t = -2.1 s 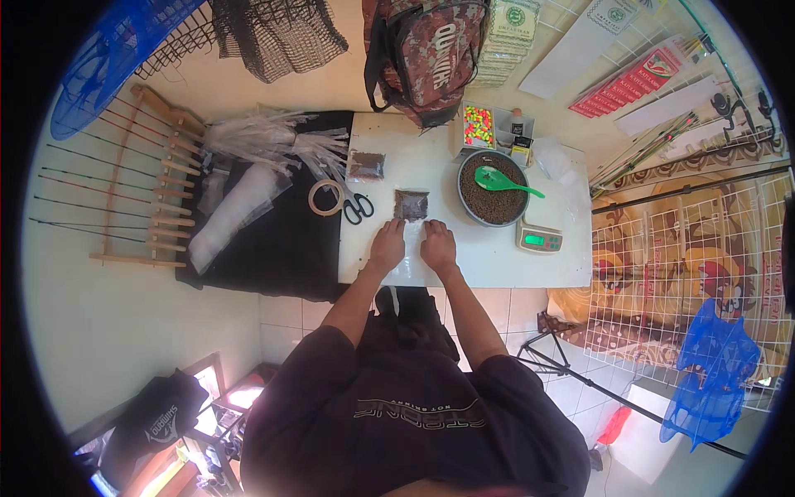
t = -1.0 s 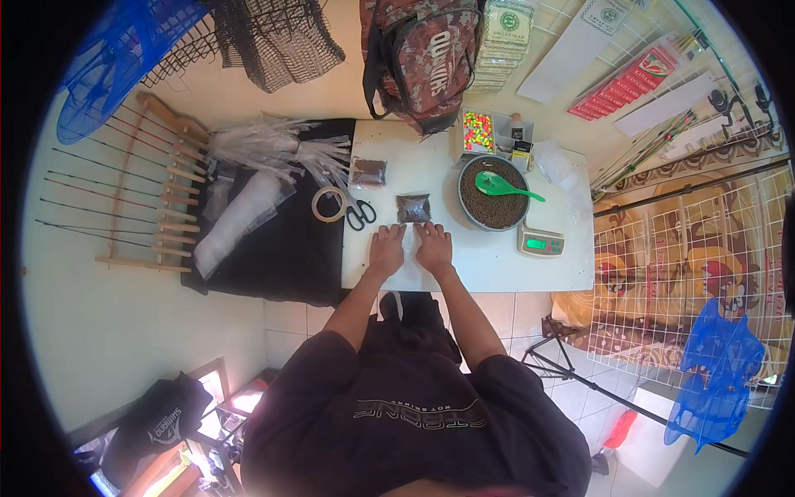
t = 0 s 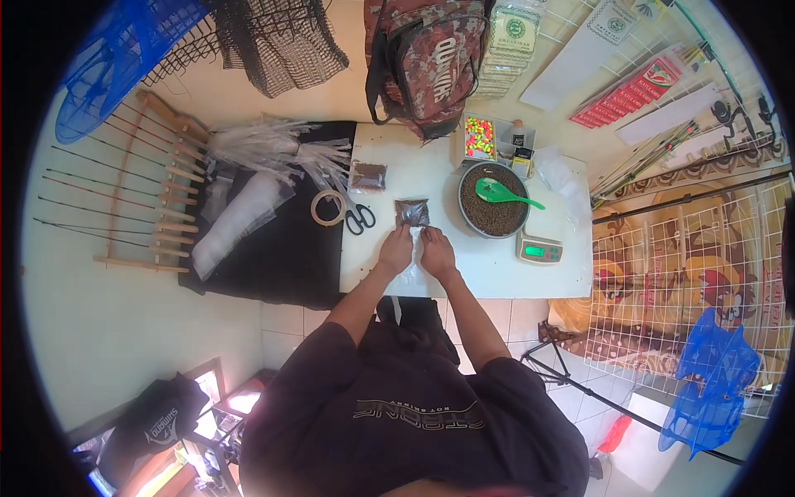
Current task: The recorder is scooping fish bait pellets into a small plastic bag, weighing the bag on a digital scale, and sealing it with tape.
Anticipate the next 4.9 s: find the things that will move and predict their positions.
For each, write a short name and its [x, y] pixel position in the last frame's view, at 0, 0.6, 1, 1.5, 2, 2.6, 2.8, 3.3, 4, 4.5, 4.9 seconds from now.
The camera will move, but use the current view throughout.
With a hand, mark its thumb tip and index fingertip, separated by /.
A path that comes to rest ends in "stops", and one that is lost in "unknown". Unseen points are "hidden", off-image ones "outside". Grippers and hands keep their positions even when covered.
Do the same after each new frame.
left hand: [406, 246]/[406, 239] [397, 247]/[408, 229] [395, 248]/[402, 229] [403, 247]/[410, 226] [397, 246]/[405, 228] [398, 244]/[404, 225] [386, 246]/[400, 227] [384, 262]/[402, 252] [397, 259]/[396, 257] [391, 245]/[391, 233] [389, 240]/[385, 224]
right hand: [426, 249]/[422, 233] [426, 247]/[420, 230] [429, 248]/[424, 230] [426, 248]/[421, 223] [426, 248]/[420, 225] [429, 247]/[425, 223] [435, 246]/[425, 227] [435, 260]/[425, 250] [438, 259]/[424, 248] [429, 247]/[429, 243] [425, 237]/[433, 224]

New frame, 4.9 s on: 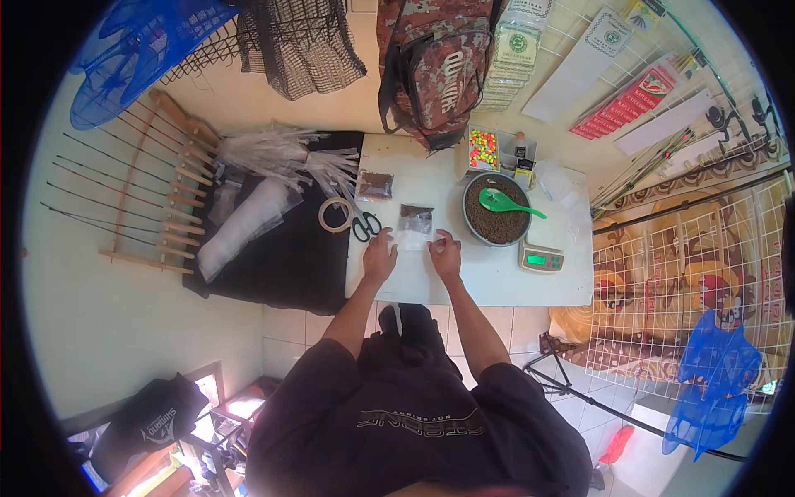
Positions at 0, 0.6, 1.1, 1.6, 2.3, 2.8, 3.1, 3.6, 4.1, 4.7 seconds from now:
left hand: [394, 248]/[390, 232] [401, 258]/[403, 251] [401, 259]/[404, 243] [400, 257]/[405, 236] [405, 247]/[410, 227] [401, 243]/[407, 224] [402, 244]/[408, 225] [398, 249]/[399, 230] [374, 261]/[376, 252] [357, 233]/[350, 211]
right hand: [429, 246]/[437, 233] [425, 256]/[426, 239] [423, 255]/[423, 238] [422, 253]/[424, 233] [423, 247]/[426, 227] [422, 243]/[424, 225] [423, 245]/[425, 225] [425, 245]/[428, 226] [413, 253]/[415, 238] [389, 248]/[390, 236]

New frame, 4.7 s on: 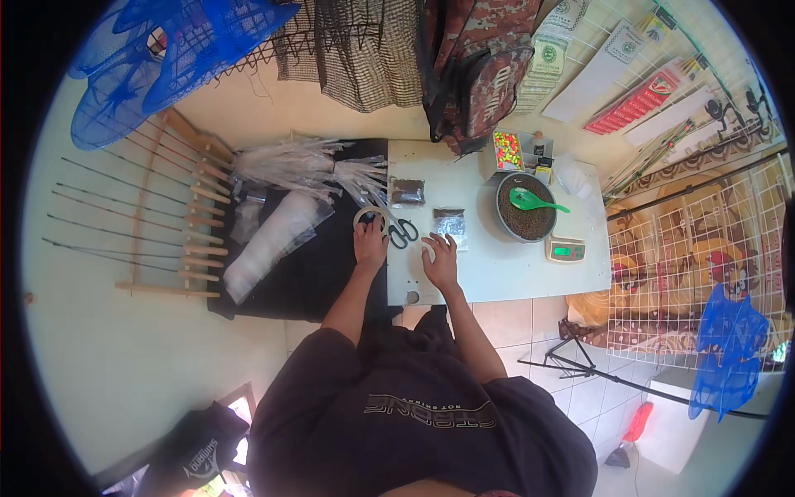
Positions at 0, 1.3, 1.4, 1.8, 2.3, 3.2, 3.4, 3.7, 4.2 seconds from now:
left hand: [388, 240]/[379, 218] [367, 239]/[366, 212] [367, 238]/[366, 212] [369, 241]/[366, 215] [369, 251]/[369, 220] [372, 241]/[371, 212] stops
right hand: [424, 252]/[424, 240] [373, 227]/[372, 215] [373, 227]/[373, 216] [375, 224]/[375, 219] [374, 231]/[373, 227] [385, 230]/[383, 219] [383, 231]/[380, 219] [381, 230]/[379, 218] [383, 223]/[383, 219]

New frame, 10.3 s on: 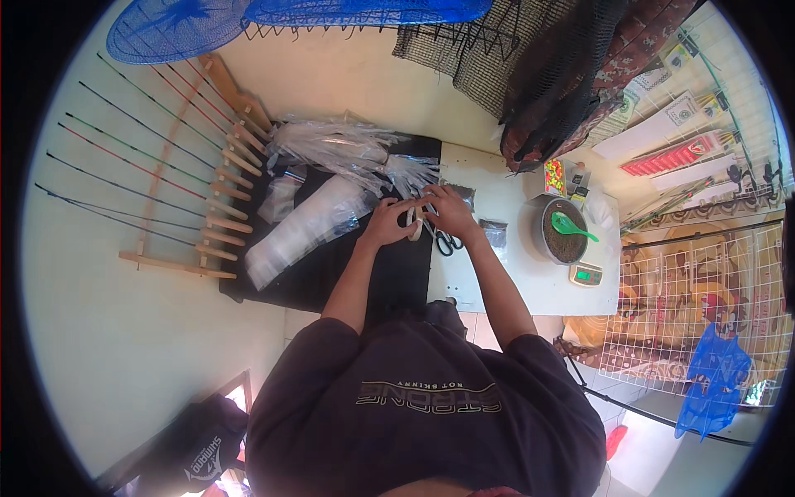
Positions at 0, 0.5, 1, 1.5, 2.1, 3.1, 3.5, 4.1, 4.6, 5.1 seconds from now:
left hand: [416, 228]/[417, 203] [415, 229]/[416, 204] [417, 231]/[416, 204] [418, 228]/[417, 204] [420, 225]/[421, 205] [422, 232]/[425, 204] [423, 228]/[424, 201] [422, 229]/[422, 206] [426, 209]/[426, 190] [421, 203]/[420, 195]
right hand: [427, 213]/[425, 204] [425, 215]/[422, 211] [427, 216]/[423, 211] [431, 214]/[428, 210] [431, 210]/[427, 204] [436, 205]/[432, 202] [433, 205]/[432, 202] [437, 208]/[433, 206] [433, 201]/[432, 197] [432, 198]/[432, 194]

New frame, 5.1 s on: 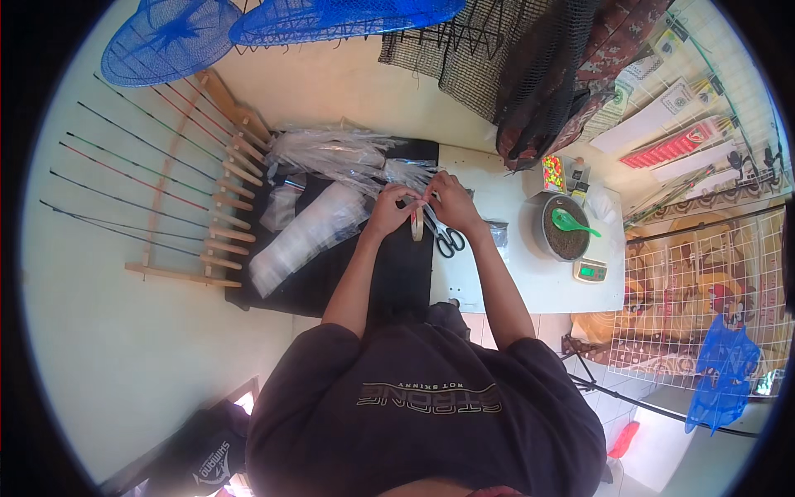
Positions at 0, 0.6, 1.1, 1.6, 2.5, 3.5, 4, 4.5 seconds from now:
black-handled scissors: [443, 235] [443, 235] [443, 235] [441, 236] [460, 225] [457, 222] [448, 219] [446, 220]
left hand: [420, 205]/[419, 198] [414, 202]/[413, 196] [411, 198]/[408, 193] [417, 200]/[414, 192] [409, 194]/[409, 190] [417, 204]/[416, 200] stops
right hand: [431, 200]/[431, 197] [412, 226]/[415, 204] [414, 226]/[415, 203] [439, 239]/[448, 229] [458, 236]/[466, 233] [468, 236]/[470, 217] [461, 232]/[458, 212] [456, 233]/[454, 213]

